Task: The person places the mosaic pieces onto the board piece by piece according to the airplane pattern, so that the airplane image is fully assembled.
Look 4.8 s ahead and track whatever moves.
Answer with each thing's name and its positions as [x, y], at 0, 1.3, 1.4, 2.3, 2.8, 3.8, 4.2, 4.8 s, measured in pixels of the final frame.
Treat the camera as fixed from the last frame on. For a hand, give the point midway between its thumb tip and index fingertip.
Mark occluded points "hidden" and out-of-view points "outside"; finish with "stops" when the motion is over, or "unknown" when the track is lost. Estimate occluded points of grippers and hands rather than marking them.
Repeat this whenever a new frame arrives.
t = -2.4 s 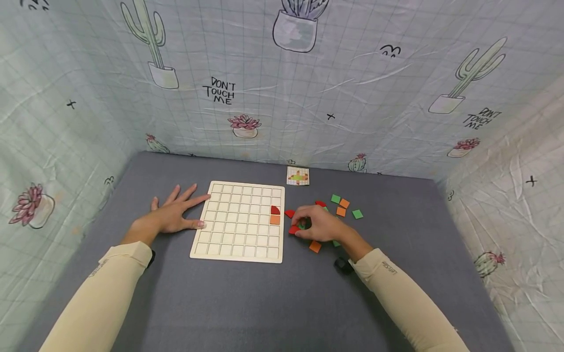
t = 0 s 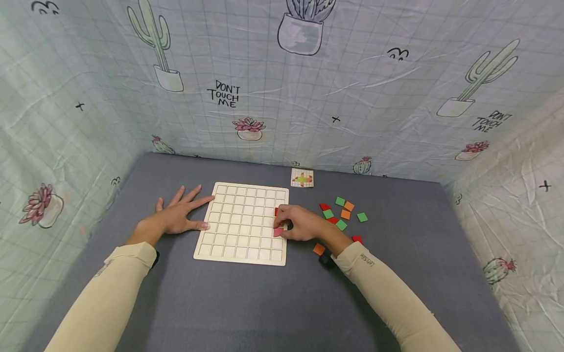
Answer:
right hand: [275, 233] [274, 231] [279, 228] [329, 217] [349, 211] [350, 208] [349, 209] [343, 210]

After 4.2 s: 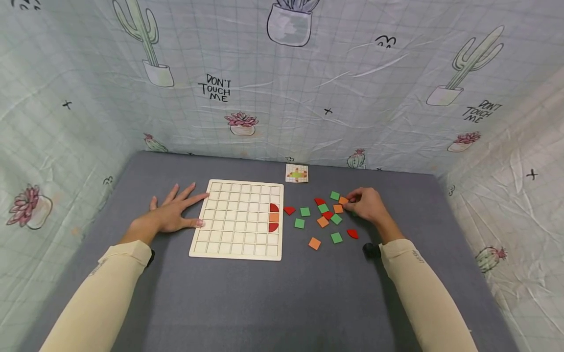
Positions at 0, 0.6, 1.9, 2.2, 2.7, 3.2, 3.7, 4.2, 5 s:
orange square tile: [343, 200] [337, 202] [311, 207] [308, 208] [298, 211] [288, 213] [284, 214] [279, 216] [273, 217]
right hand: [344, 203] [338, 204] [311, 211] [308, 212] [299, 214] [289, 216] [283, 218] [279, 220] [273, 220]

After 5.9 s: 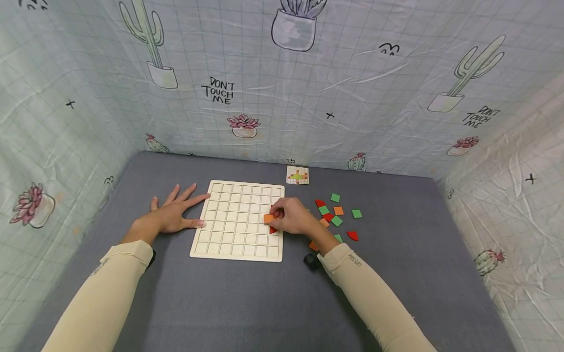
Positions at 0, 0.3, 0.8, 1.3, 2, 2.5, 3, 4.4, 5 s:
orange square tile: [313, 246] [313, 246] [313, 246] [313, 246] [313, 246] [315, 246] [313, 244] [287, 232] [277, 230]
right hand: [269, 221] [267, 221] [263, 221] [269, 221] [307, 242] [315, 249] [313, 246] [288, 235] [277, 234]

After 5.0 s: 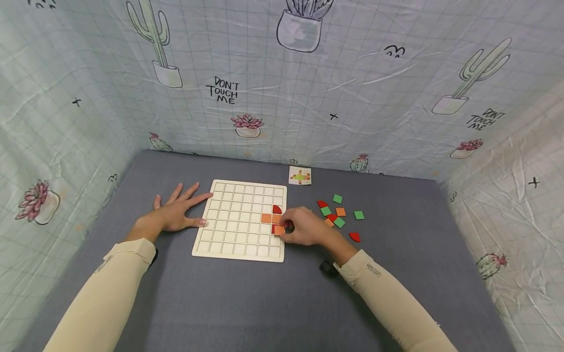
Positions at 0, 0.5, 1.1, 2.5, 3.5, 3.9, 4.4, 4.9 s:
orange square tile: [279, 230] [270, 229] [265, 228] stops
green square tile: [308, 213] [308, 213] [308, 213] [308, 213] [304, 212] [296, 212] [282, 213] [267, 215]
right hand: [279, 234] [271, 231] [266, 231] [305, 213] [303, 215] [295, 215] [281, 216] [267, 218]

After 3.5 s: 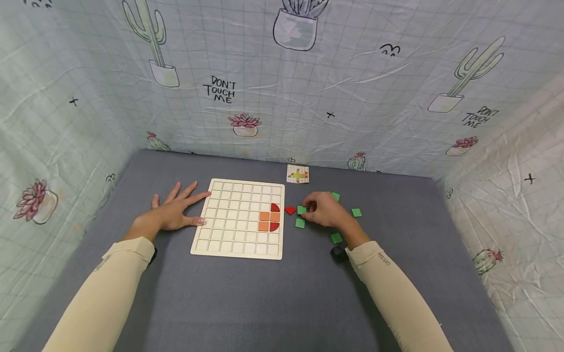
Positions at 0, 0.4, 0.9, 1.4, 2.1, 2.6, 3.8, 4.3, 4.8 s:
green square tile: [301, 210] [294, 210] [280, 211] [265, 214] [255, 215] stops
right hand: [301, 213] [292, 214] [279, 214] [265, 217] [252, 217] [251, 217] [301, 214] [296, 225] [298, 226]

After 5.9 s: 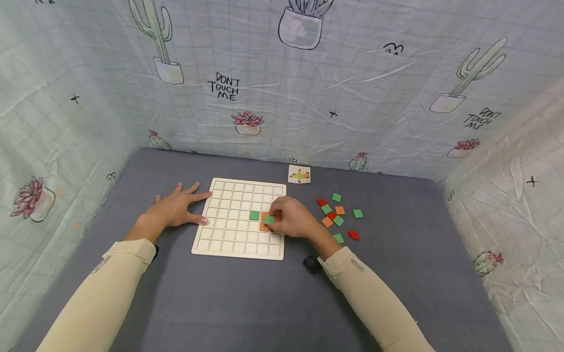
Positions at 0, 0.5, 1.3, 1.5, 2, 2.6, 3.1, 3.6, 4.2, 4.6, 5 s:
green square tile: [269, 220] [252, 221] stops
right hand: [267, 223] [249, 225] [252, 226] [253, 226] [252, 228] [254, 224] [294, 200] [336, 192] [334, 199] [334, 198] [330, 196]

